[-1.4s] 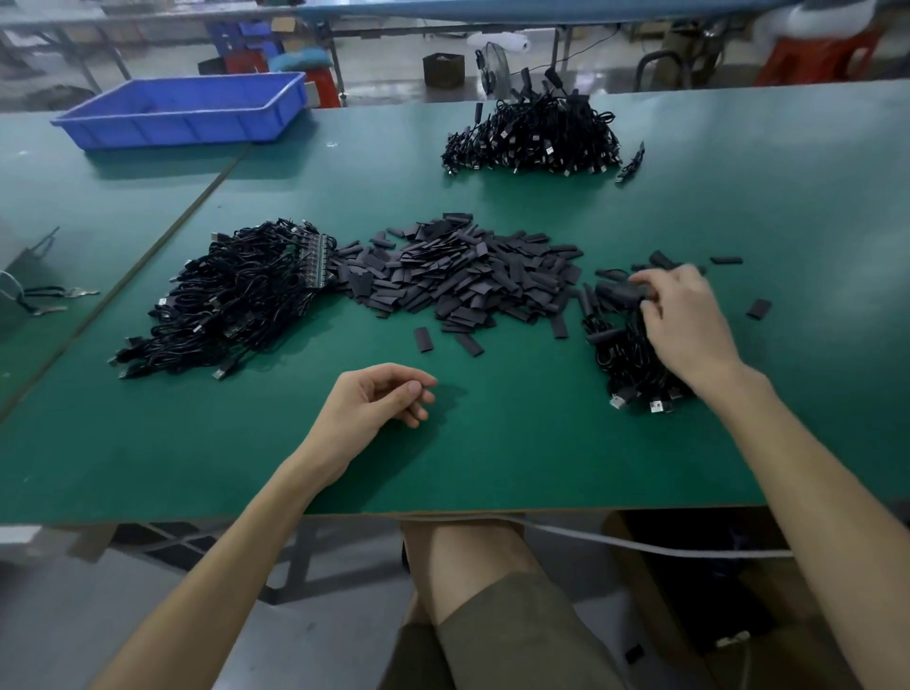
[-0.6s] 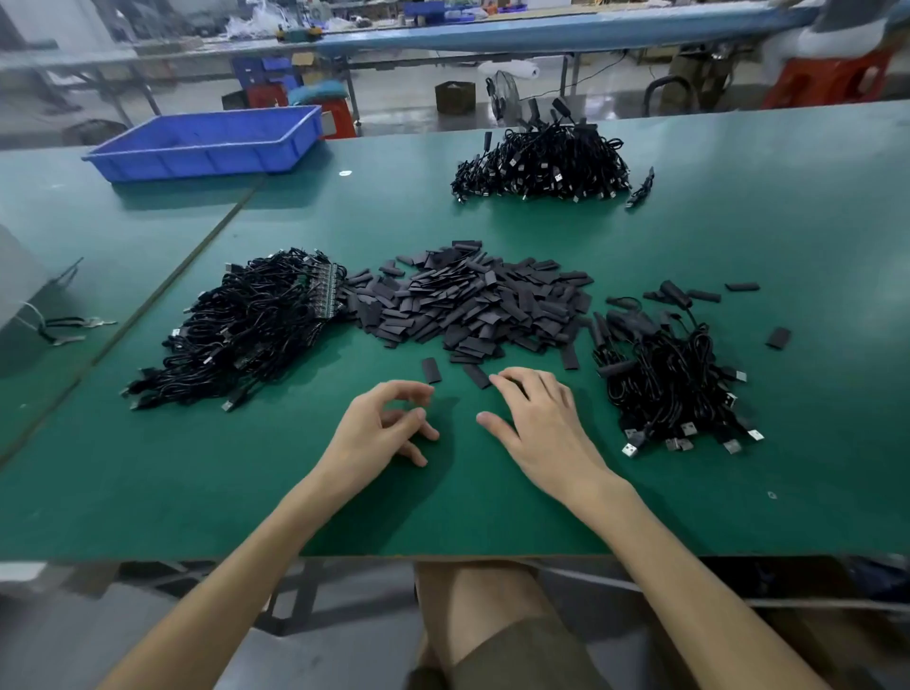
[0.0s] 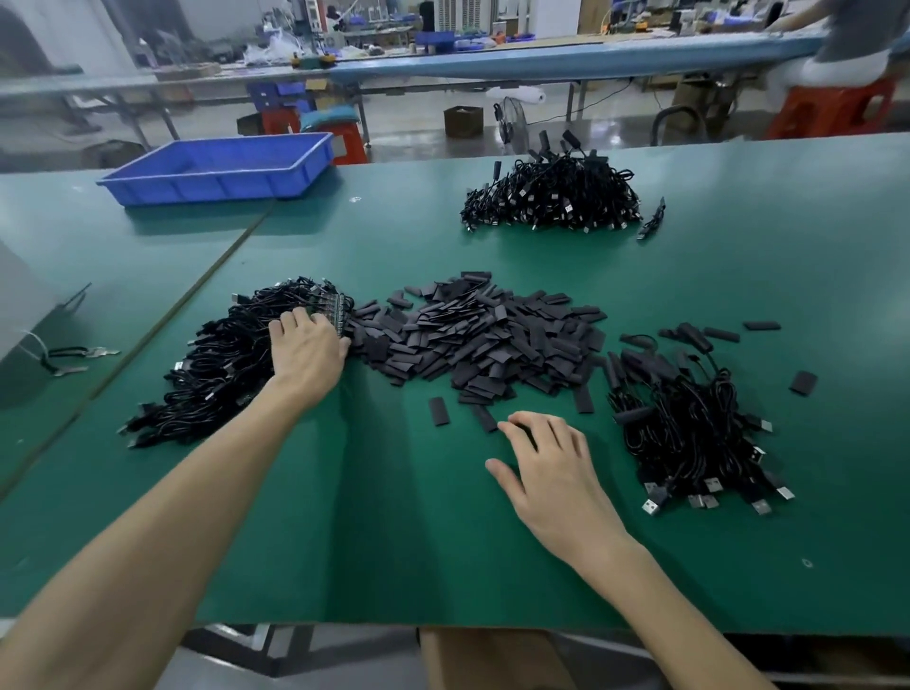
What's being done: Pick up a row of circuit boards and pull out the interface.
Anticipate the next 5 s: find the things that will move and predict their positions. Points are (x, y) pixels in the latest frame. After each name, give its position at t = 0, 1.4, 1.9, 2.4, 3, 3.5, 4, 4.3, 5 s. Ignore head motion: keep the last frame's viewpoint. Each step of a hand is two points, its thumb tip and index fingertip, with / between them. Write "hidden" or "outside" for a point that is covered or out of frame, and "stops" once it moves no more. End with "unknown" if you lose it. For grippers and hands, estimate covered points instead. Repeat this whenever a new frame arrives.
green circuit board strip with black cables: (330, 310) (333, 233) (326, 220) (397, 259) (403, 345) (455, 490) (443, 476) (455, 464) (459, 460)
left hand: (344, 336)/(309, 326) (318, 226)/(314, 237) (275, 220)/(276, 222) (340, 243)/(347, 246) (362, 337)/(361, 349) (458, 511)/(442, 492) (405, 465)/(404, 460) (420, 445)/(412, 443) (416, 432)/(411, 439)
right hand: (493, 458)/(504, 420) (496, 461)/(508, 431) (497, 460)/(509, 429) (496, 460)/(510, 426) (490, 463)/(510, 430) (482, 488)/(477, 444) (480, 473)/(487, 466) (483, 466)/(500, 474) (483, 472)/(502, 483)

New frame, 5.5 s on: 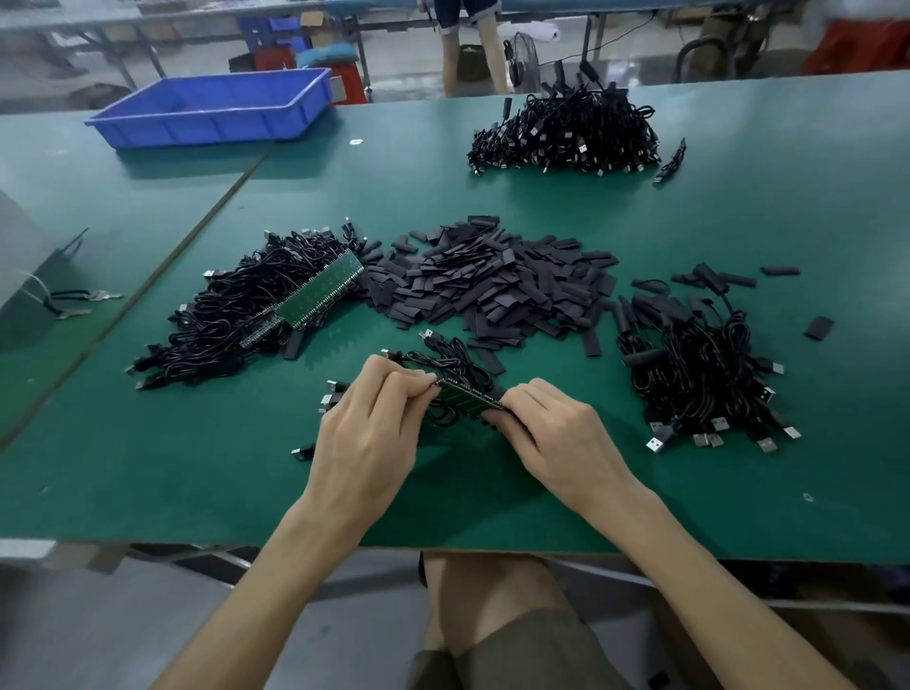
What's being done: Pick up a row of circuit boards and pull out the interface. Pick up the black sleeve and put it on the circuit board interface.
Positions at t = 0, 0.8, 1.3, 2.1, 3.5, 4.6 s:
green circuit board strip with black cables: (466, 397) (449, 465) (367, 473) stops
black USB cable with small circuit board: hidden (450, 364) (550, 422) (581, 447) (570, 456) (581, 461)
flat black sleeve: (437, 355) (437, 355) (437, 355) (437, 355) (488, 373) (485, 385)
left hand: (421, 379)/(416, 382) (500, 271)/(499, 270) (543, 333)/(520, 352) (463, 395)/(477, 372) (490, 386)/(479, 352) (459, 402)/(476, 378)
right hand: (492, 405)/(508, 414) (517, 429)/(444, 400) (545, 351)/(529, 349) (541, 363)/(531, 365) (510, 385)/(503, 379) (524, 380)/(518, 380)

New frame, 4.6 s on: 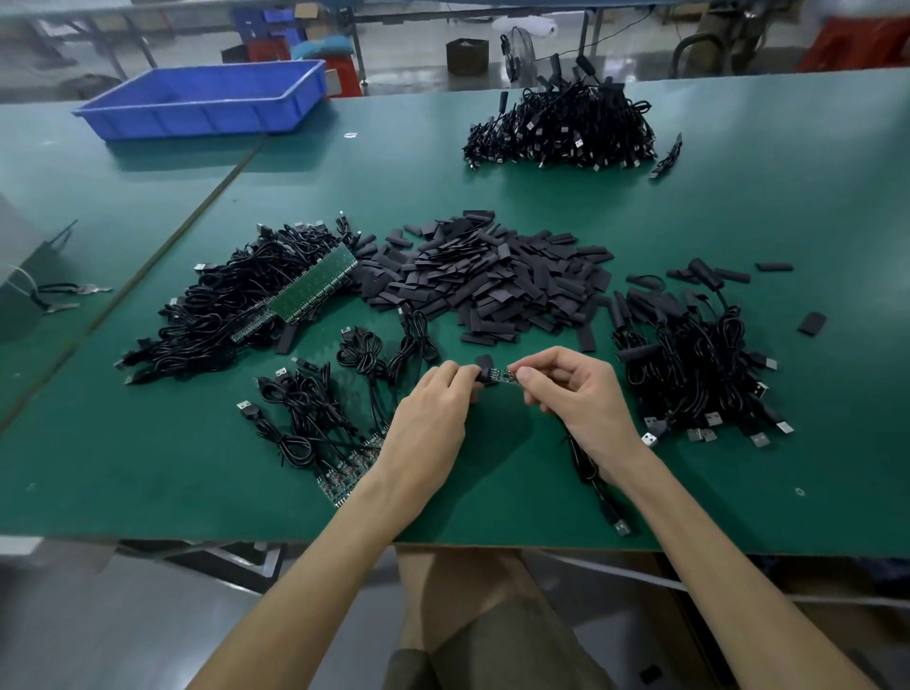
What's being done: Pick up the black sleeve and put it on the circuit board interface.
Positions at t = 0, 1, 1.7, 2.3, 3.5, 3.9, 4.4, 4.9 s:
flat black sleeve: (481, 377) (481, 382) (491, 388) (496, 390) (489, 385) (495, 391) stops
left hand: (454, 396)/(472, 372) (433, 414)/(471, 380) (465, 399)/(483, 382) (468, 408)/(488, 386) (466, 399)/(481, 388) (474, 401)/(487, 392) (478, 401)/(486, 411) (475, 403)/(485, 406)
right hand: (520, 374)/(514, 374) (515, 379)/(507, 378) (509, 386)/(505, 377) (508, 389)/(504, 382) (509, 379)/(509, 389) (506, 383)/(508, 396) stops

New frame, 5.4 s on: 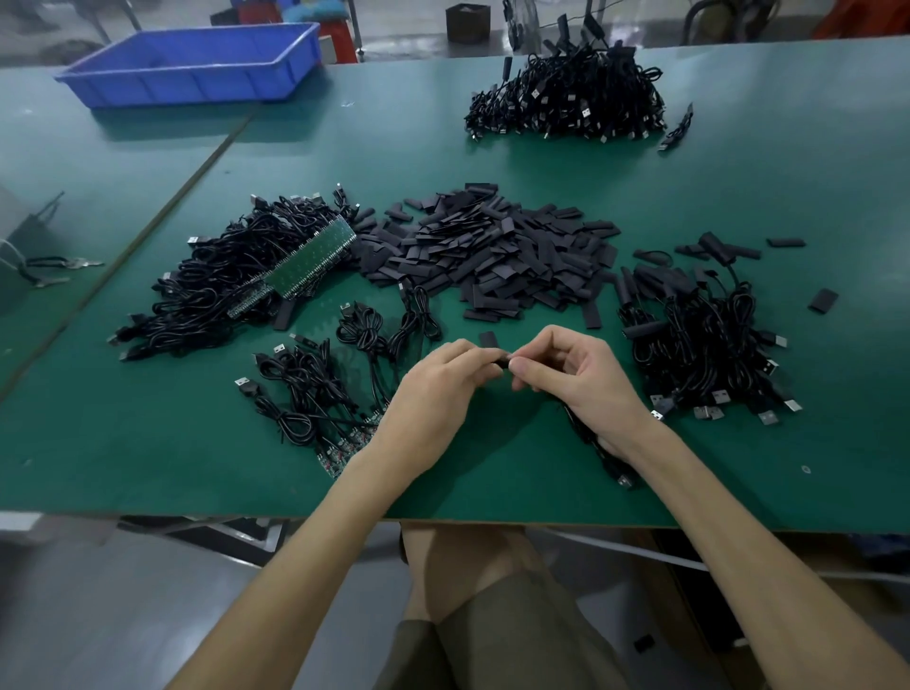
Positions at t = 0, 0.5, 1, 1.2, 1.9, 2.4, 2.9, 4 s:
black USB cable with small circuit board: (577, 424) (578, 428) (576, 427) (577, 429) (579, 425) (579, 420) (585, 391) (688, 301)
flat black sleeve: (500, 363) (499, 368) (498, 368) (500, 367) (501, 363) (496, 356) (546, 302) (689, 242)
left hand: (487, 369)/(500, 356) (487, 369)/(496, 357) (487, 366)/(494, 356) (489, 368)/(498, 358) (487, 363)/(501, 354) (476, 355)/(496, 346) (556, 370)/(553, 373) (694, 309)/(661, 333)
right hand: (512, 368)/(516, 367) (507, 374)/(514, 370) (507, 372)/(513, 370) (509, 369)/(515, 369) (515, 357)/(517, 362) (522, 348)/(524, 353) (566, 318)/(556, 305) (575, 359)/(561, 344)

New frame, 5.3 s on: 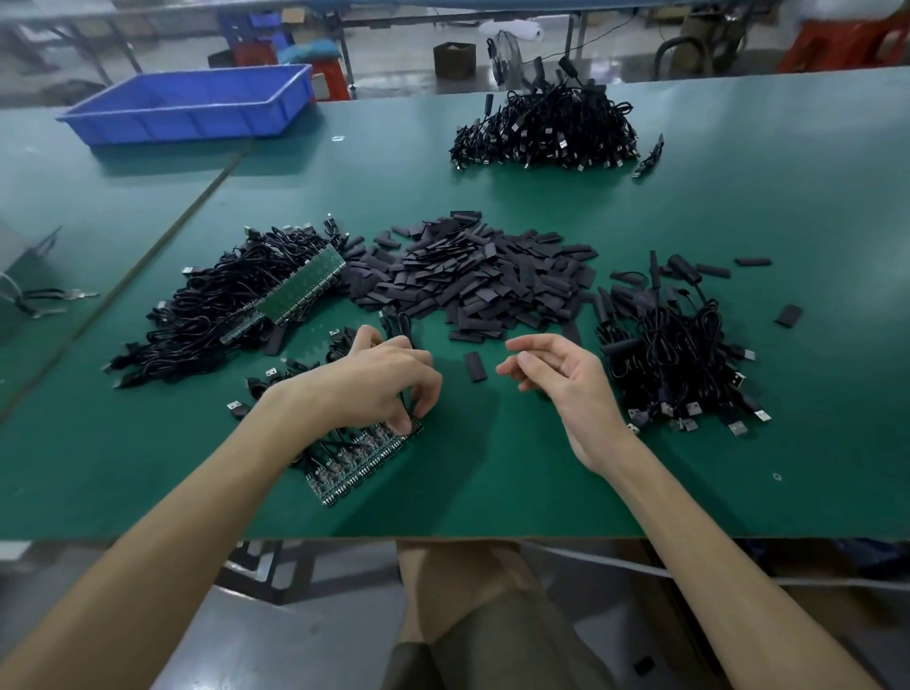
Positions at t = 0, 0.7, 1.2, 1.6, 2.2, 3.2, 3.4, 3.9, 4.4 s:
green circuit board strip with black cables: (361, 455) (513, 414) (513, 425) (507, 421) (493, 428) (468, 442) (425, 435) (367, 395) (367, 395)
black USB cable with small circuit board: (397, 326) hidden hidden hidden (500, 295) (589, 323) (588, 322) (580, 323) (568, 321)
left hand: (410, 435)/(418, 413) (502, 352)/(494, 345) (491, 364)/(492, 356) (487, 361)/(488, 353) (527, 260)/(526, 255) (488, 420)/(466, 378) (446, 416)/(425, 377) (459, 372)/(479, 351) (472, 370)/(466, 360)
right hand: (524, 359)/(512, 352) (497, 365)/(491, 377) (495, 375)/(502, 393) (489, 372)/(488, 386) (504, 354)/(524, 304) (527, 352)/(548, 341) (525, 350)/(545, 339) (508, 364)/(530, 337) (513, 355)/(523, 342)

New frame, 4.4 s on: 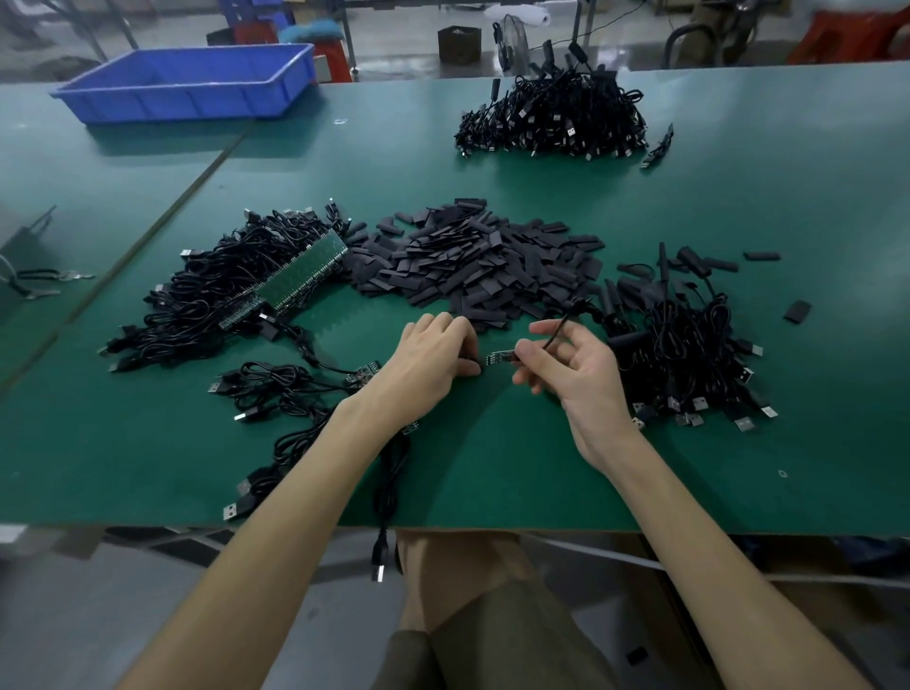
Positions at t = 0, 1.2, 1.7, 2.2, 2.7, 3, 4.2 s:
left hand: (476, 359)/(471, 349) (455, 361)/(473, 362) (454, 363)/(476, 364) (474, 363)/(481, 361) (447, 367)/(474, 355) (464, 365)/(475, 352) (466, 371)/(484, 374)
right hand: (520, 344)/(529, 331) (516, 350)/(538, 337) (516, 352)/(541, 340) (509, 356)/(539, 342) (505, 364)/(533, 346) (502, 366)/(532, 346) (505, 359)/(524, 349)

